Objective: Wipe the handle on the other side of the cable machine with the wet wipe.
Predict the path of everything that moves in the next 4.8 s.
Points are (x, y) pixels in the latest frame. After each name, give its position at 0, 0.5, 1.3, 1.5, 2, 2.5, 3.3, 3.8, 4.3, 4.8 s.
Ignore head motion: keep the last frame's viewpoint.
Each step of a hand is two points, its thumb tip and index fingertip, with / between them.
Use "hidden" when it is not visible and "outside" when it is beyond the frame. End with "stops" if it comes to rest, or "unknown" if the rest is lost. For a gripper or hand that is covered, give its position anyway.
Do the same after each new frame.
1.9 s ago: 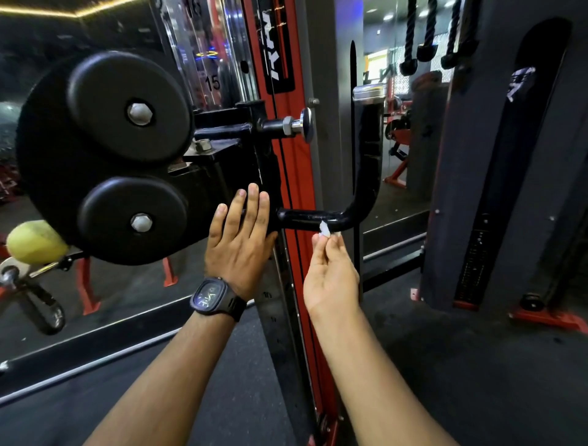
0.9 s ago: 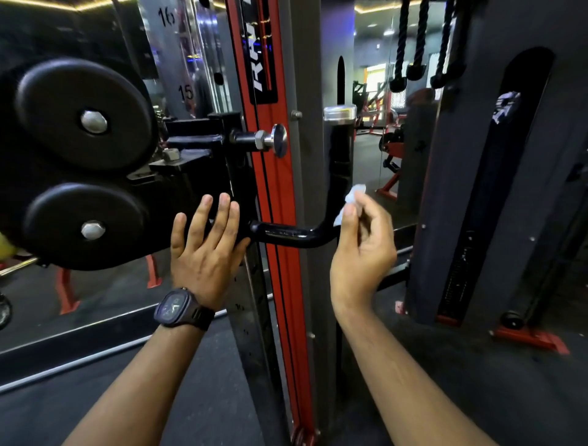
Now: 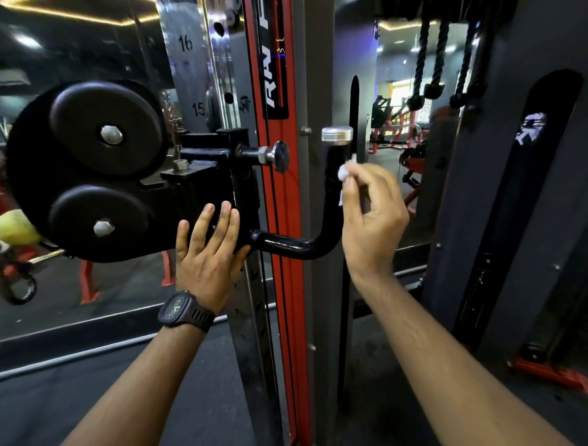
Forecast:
white wet wipe: (345, 175) (344, 162) (334, 246) (323, 261) (263, 254) (273, 234) hidden hidden (308, 196) hidden
right hand: (355, 183)/(352, 171) (355, 167)/(351, 155) (333, 256)/(335, 247) (316, 266)/(317, 258) (270, 254)/(268, 246) (287, 238)/(277, 227) (322, 225)/(326, 220) (333, 202)/(337, 191) (317, 209)/(327, 209) (297, 250)/(300, 244)

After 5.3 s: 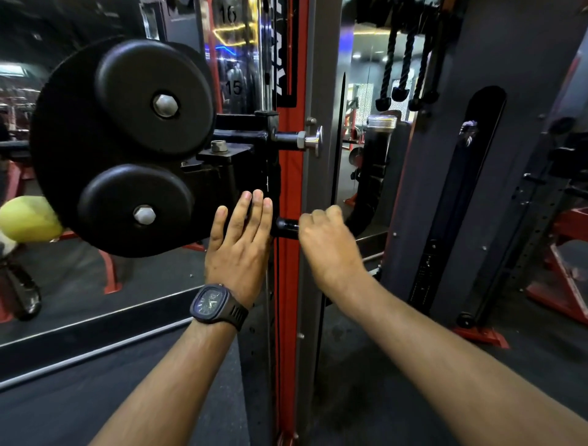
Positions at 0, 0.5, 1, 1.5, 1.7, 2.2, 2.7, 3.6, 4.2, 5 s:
white wet wipe: hidden hidden (318, 225) (306, 220) (311, 217) (341, 214) (346, 201) (369, 183) (387, 170) (325, 239)
left hand: (249, 236)/(258, 197) (252, 236)/(259, 196) (255, 233)/(259, 196) (265, 232)/(260, 197) (264, 234)/(259, 197) (264, 236)/(258, 197) (267, 235)/(256, 199) (268, 235)/(255, 198) (270, 235)/(255, 199) (263, 234)/(257, 198)
right hand: (321, 230)/(314, 223) (299, 223)/(287, 220) (332, 246)/(321, 232) (297, 240)/(300, 224) (301, 232)/(302, 216) (345, 227)/(344, 215) (358, 212)/(358, 201) (379, 163)/(374, 153) (388, 180)/(387, 169) (333, 252)/(328, 237)

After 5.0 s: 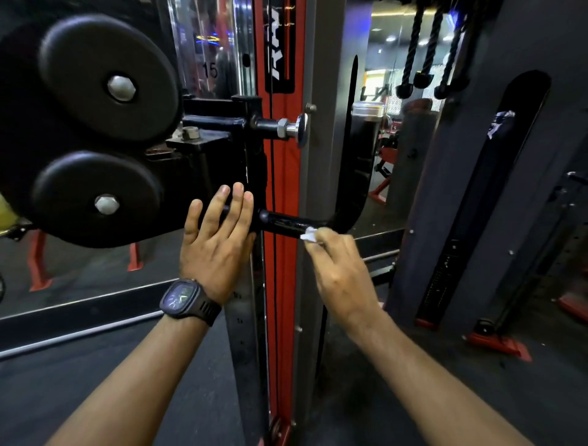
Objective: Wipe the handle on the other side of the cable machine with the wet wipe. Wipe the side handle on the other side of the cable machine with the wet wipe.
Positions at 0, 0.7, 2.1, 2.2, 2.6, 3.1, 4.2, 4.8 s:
white wet wipe: (310, 235) (369, 308) hidden hidden hidden hidden hidden hidden
left hand: (244, 227)/(238, 189) (334, 323)/(330, 283) unknown
right hand: (317, 250)/(312, 233) (384, 316)/(374, 308) unknown

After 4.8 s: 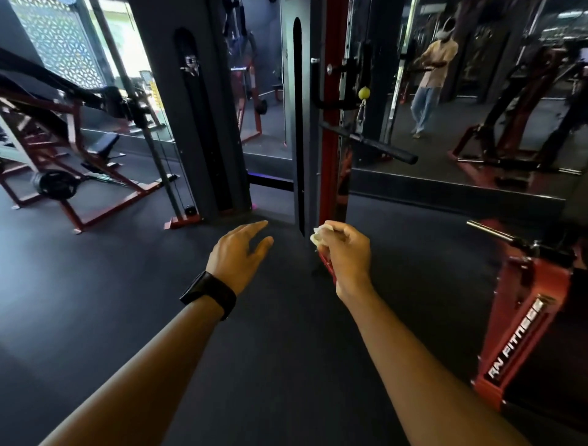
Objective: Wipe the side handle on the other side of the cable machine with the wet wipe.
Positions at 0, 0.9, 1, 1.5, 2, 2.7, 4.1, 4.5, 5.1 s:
white wet wipe: (319, 235) (320, 135) (320, 133) (319, 130) (309, 128) (313, 134) (349, 128) (351, 131) (356, 139)
black straight bar cable handle: (358, 138) (358, 138) (358, 138) (369, 146) (361, 137) (360, 134) stops
left hand: (269, 237)/(264, 218) (309, 129)/(309, 124) (313, 128)/(314, 122) (319, 131)/(324, 123) (306, 139)/(310, 131) stops
right hand: (322, 230)/(322, 223) (319, 134)/(322, 129) (319, 134)/(322, 129) (320, 132)/(323, 129) (303, 133)/(307, 129) (310, 139)/(312, 135) (344, 131)/(348, 133) (349, 133)/(352, 131) (350, 140)/(355, 141)

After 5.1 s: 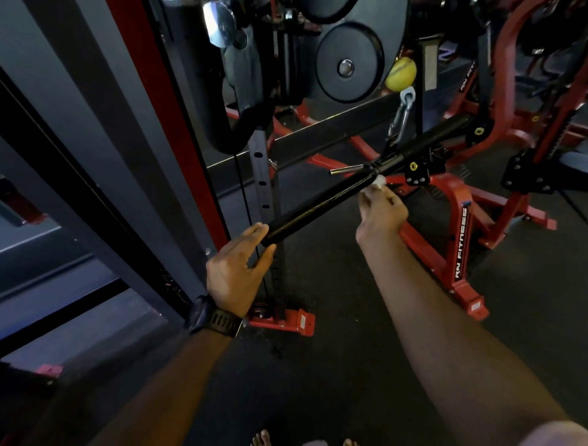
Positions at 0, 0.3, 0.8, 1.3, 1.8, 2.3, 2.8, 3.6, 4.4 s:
white wet wipe: (379, 182) (368, 192) (349, 203) (307, 225) (276, 229) (256, 223) (270, 217) (276, 217) (344, 180)
left hand: (272, 245)/(263, 227) (270, 245)/(261, 227) (272, 245)/(263, 228) (265, 240)/(257, 223) (268, 248)/(259, 228) (262, 252)/(255, 232) (262, 251)/(257, 231) (268, 250)/(263, 230) (273, 246)/(267, 228)
right hand: (366, 190)/(372, 185) (353, 200)/(361, 194) (335, 210)/(342, 208) (301, 228)/(309, 229) (282, 238)/(280, 231) (278, 241)/(260, 221) (281, 216)/(273, 208) (295, 212)/(290, 212) (347, 185)/(343, 187)

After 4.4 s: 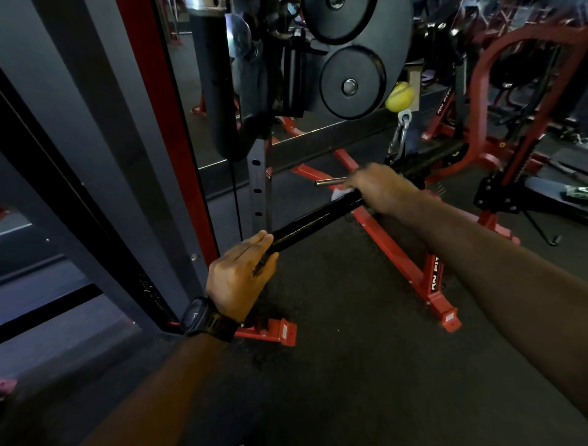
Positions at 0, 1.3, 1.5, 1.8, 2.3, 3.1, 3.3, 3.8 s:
white wet wipe: (341, 192) hidden hidden hidden (300, 208) (308, 203) (314, 202) (370, 184)
left hand: (273, 254)/(267, 235) (273, 248)/(267, 233) (276, 246)/(269, 231) (280, 243)/(273, 227) (280, 242)/(274, 224) (275, 244)/(270, 226) (270, 242)/(266, 225) (266, 237)/(263, 221)
right hand: (343, 197)/(339, 199) (325, 225)/(326, 215) (317, 232)/(315, 219) (303, 239)/(298, 226) (314, 216)/(305, 199) (321, 210)/(305, 203) (331, 206)/(314, 200) (364, 195)/(367, 186)

